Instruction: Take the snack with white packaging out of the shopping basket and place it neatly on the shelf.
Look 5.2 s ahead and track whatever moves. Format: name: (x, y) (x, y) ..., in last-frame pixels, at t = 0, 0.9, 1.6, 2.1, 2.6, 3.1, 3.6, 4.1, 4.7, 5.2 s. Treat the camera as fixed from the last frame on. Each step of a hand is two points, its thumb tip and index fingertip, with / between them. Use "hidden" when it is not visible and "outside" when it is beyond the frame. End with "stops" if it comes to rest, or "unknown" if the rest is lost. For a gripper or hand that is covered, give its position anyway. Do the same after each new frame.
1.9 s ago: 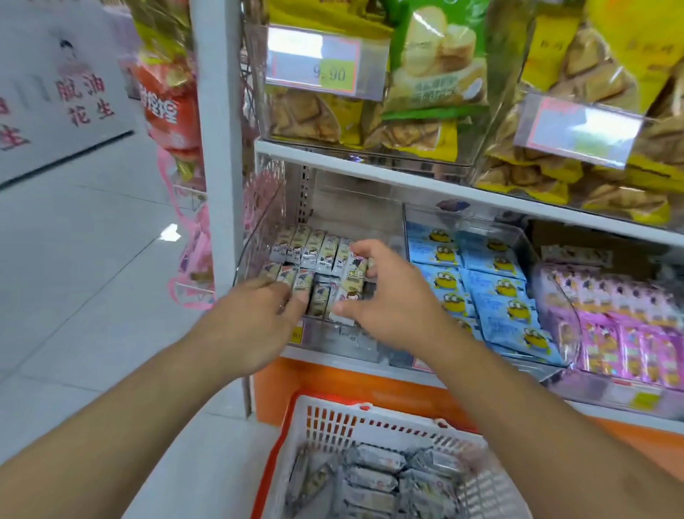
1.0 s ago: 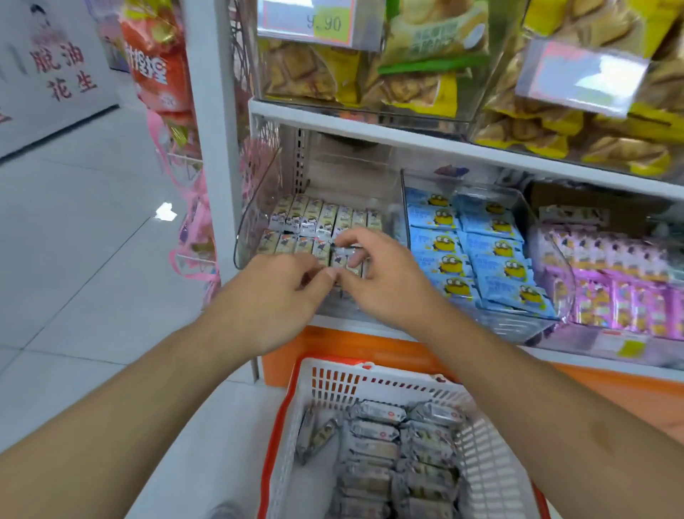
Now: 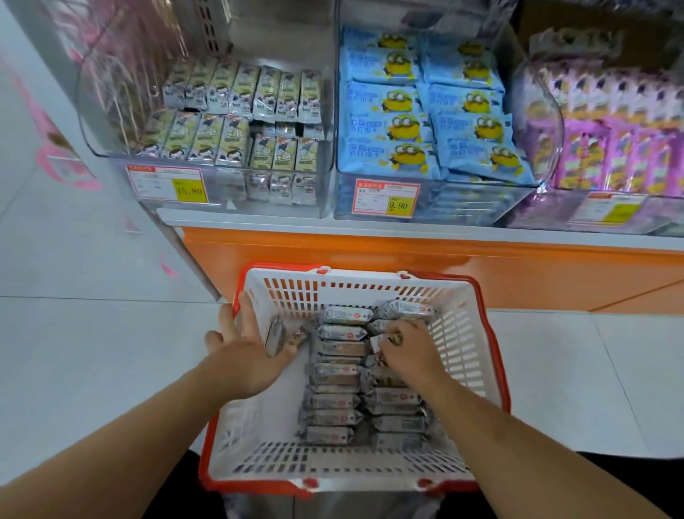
white snack bar: (385, 341) (320, 243) (253, 126) (257, 138) stops
white snack bar: hidden hidden hidden hidden hidden (377, 392) (348, 362) (337, 243) (317, 183) (276, 130)
left hand: (297, 341)/(239, 292) (328, 248)/(316, 259) (185, 113)/(156, 163) (189, 124)/(185, 163) (263, 267)/(256, 270) (290, 345)/(225, 296) (280, 312)/(241, 280) (340, 227)/(338, 215) (282, 132)/(282, 147) (199, 140)/(180, 162)
right hand: (382, 338)/(385, 333) (300, 286)/(300, 168) (234, 147)/(246, 79) (248, 166)/(248, 116) (322, 245)/(309, 241) (394, 418)/(381, 386) (365, 371)/(354, 357) (370, 268)/(348, 216) (291, 235)/(302, 106) (259, 158)/(272, 98)

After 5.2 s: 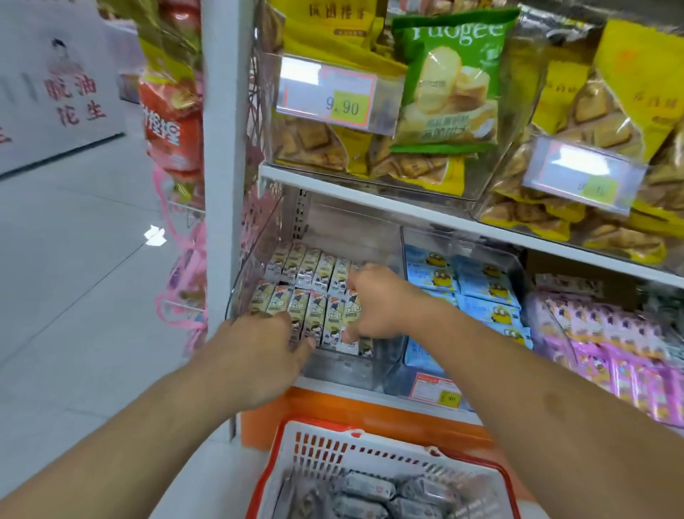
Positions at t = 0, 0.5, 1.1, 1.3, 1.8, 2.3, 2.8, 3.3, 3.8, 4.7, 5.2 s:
white snack bar: (431, 492) (431, 492) (431, 492) (429, 491) (425, 490) (414, 503) (413, 489) (402, 380) (376, 319) (370, 337) (370, 337)
left hand: (315, 335)/(288, 341) (317, 339)/(289, 353) (337, 358)/(333, 357) (340, 456)/(319, 447) (345, 496)/(327, 454) (377, 511)/(368, 497) outside/(435, 441) (412, 426)/(426, 331) (375, 352)/(387, 286) (396, 343)/(398, 345) outside/(267, 446)
right hand: (341, 341)/(354, 294) (338, 352)/(344, 302) (375, 380)/(375, 372) (417, 486)/(416, 484) (426, 491)/(452, 484) outside/(437, 513) (442, 475)/(430, 447) (423, 364)/(431, 343) (419, 344)/(405, 303) (438, 382)/(429, 372) outside

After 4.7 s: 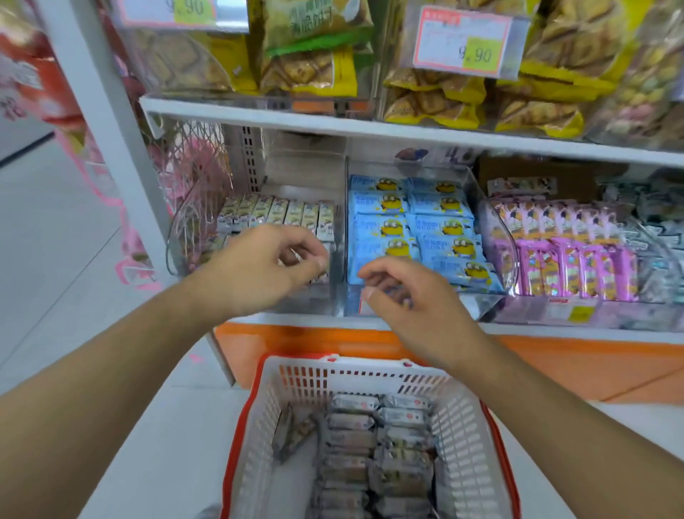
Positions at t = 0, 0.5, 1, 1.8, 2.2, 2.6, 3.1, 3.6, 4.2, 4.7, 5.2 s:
white snack bar: hidden (387, 460) (357, 465) (310, 348) (293, 296) (229, 207) (224, 200) stops
white snack bar: (299, 434) (299, 434) (299, 434) (299, 434) (299, 434) (299, 434) (299, 434) (299, 434) (298, 420) (290, 438) (288, 367)
left hand: (323, 259)/(326, 261) (297, 432)/(248, 379) (307, 437)/(249, 379) (331, 345)/(316, 361) (290, 276)/(292, 298) (208, 249)/(207, 286) (210, 243)/(199, 282) (251, 316)/(225, 346) (287, 417)/(248, 398) (283, 412)/(248, 402) (295, 331)/(302, 340)
right hand: (367, 288)/(359, 281) (395, 471)/(395, 459) (376, 465)/(379, 452) (305, 388)/(310, 308) (280, 329)/(298, 259) (214, 222)/(236, 177) (208, 213)/(230, 173) (263, 327)/(255, 325) (271, 437)/(271, 435) (286, 434)/(282, 426) (305, 390)/(270, 377)

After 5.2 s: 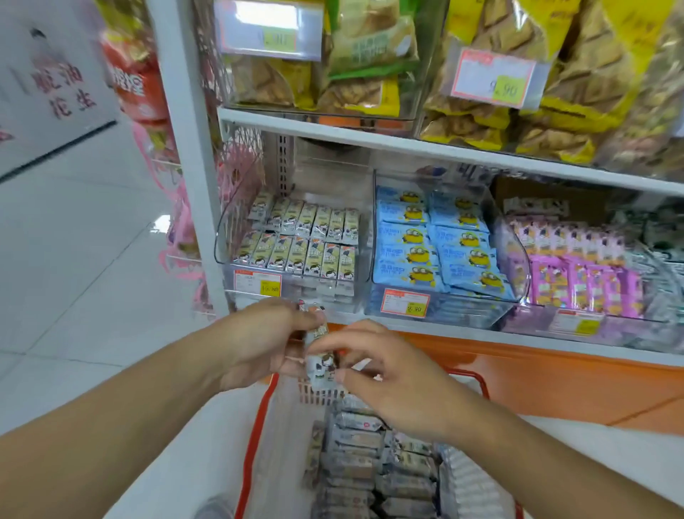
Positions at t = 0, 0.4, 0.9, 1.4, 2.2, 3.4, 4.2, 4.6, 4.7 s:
white snack bar: (318, 351) (334, 324) (296, 229) (275, 201) stops
white snack bar: hidden hidden hidden hidden hidden (355, 410) (338, 334) (311, 229) (303, 217)
left hand: (329, 318)/(334, 327) (342, 292)/(354, 308) (265, 228)/(266, 254) (267, 238)/(248, 274) (310, 318)/(291, 341) (316, 426)/(289, 388) (348, 340)/(335, 335) (279, 252)/(279, 259) (277, 258)/(279, 268)
right hand: (338, 369)/(310, 353) (317, 361)/(321, 272) (280, 248)/(299, 191) (262, 211)/(279, 180) (329, 317)/(326, 320) (354, 427)/(352, 401) (327, 369)/(330, 290) (297, 244)/(310, 199) (287, 230)/(305, 192)

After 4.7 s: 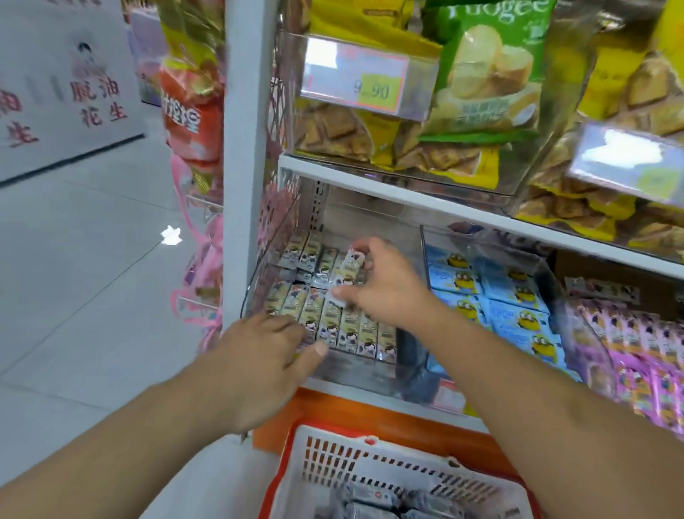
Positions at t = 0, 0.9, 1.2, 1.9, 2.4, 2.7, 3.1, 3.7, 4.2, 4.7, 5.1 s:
white snack bar: (345, 276) (327, 256) stops
white snack bar: hidden hidden hidden outside outside (403, 498) (409, 447) (351, 269) (343, 262) stops
left hand: (327, 342)/(315, 339) (350, 353)/(340, 356) (345, 471)/(326, 443) outside/(290, 448) (345, 495)/(311, 443) (434, 505)/(413, 514) (438, 444)/(400, 459) (325, 318)/(291, 349) (329, 322)/(294, 350) (362, 349)/(345, 361) (350, 485)/(344, 450)
right hand: (328, 291)/(350, 247) (344, 297)/(341, 287) (385, 475)/(381, 485) outside/(378, 501) outside/(378, 515) (428, 493)/(404, 447) (397, 495)/(410, 385) (337, 283)/(356, 245) (330, 272)/(344, 240) (360, 298)/(362, 282) (405, 515)/(396, 505)

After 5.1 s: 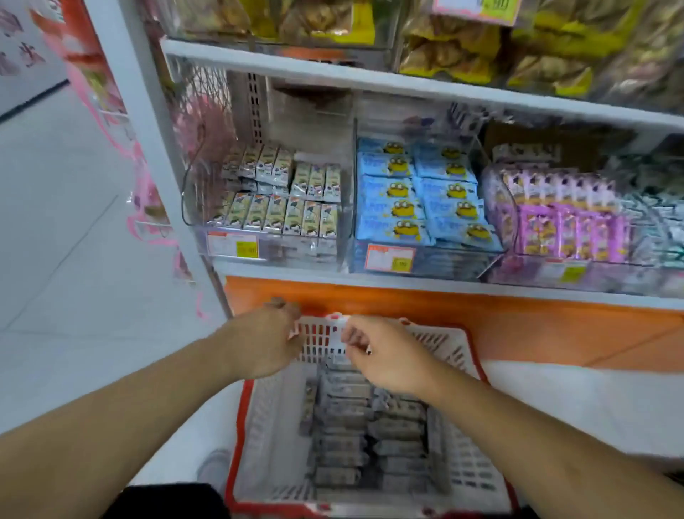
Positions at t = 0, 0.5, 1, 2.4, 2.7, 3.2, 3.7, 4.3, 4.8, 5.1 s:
white snack bar: hidden (337, 412) (333, 409) (304, 170) stops
white snack bar: hidden hidden hidden hidden hidden hidden (392, 385) (392, 385) (388, 393) (355, 384)
left hand: (303, 334)/(299, 314) (299, 376)/(269, 328) (303, 381)/(276, 325) (256, 207)/(254, 214) (255, 208)/(253, 212) (261, 209)/(260, 213) (314, 312)/(307, 314) (298, 389)/(249, 339) (300, 394)/(251, 339) (301, 366)/(275, 325)
right hand: (352, 349)/(345, 345) (354, 431)/(350, 390) (344, 411)/(337, 404) (287, 189)/(302, 135) (291, 180)/(298, 140) (287, 177)/(290, 125) (343, 276)/(342, 275) (402, 404)/(396, 395) (399, 403)/(400, 394) (352, 383)/(351, 376)

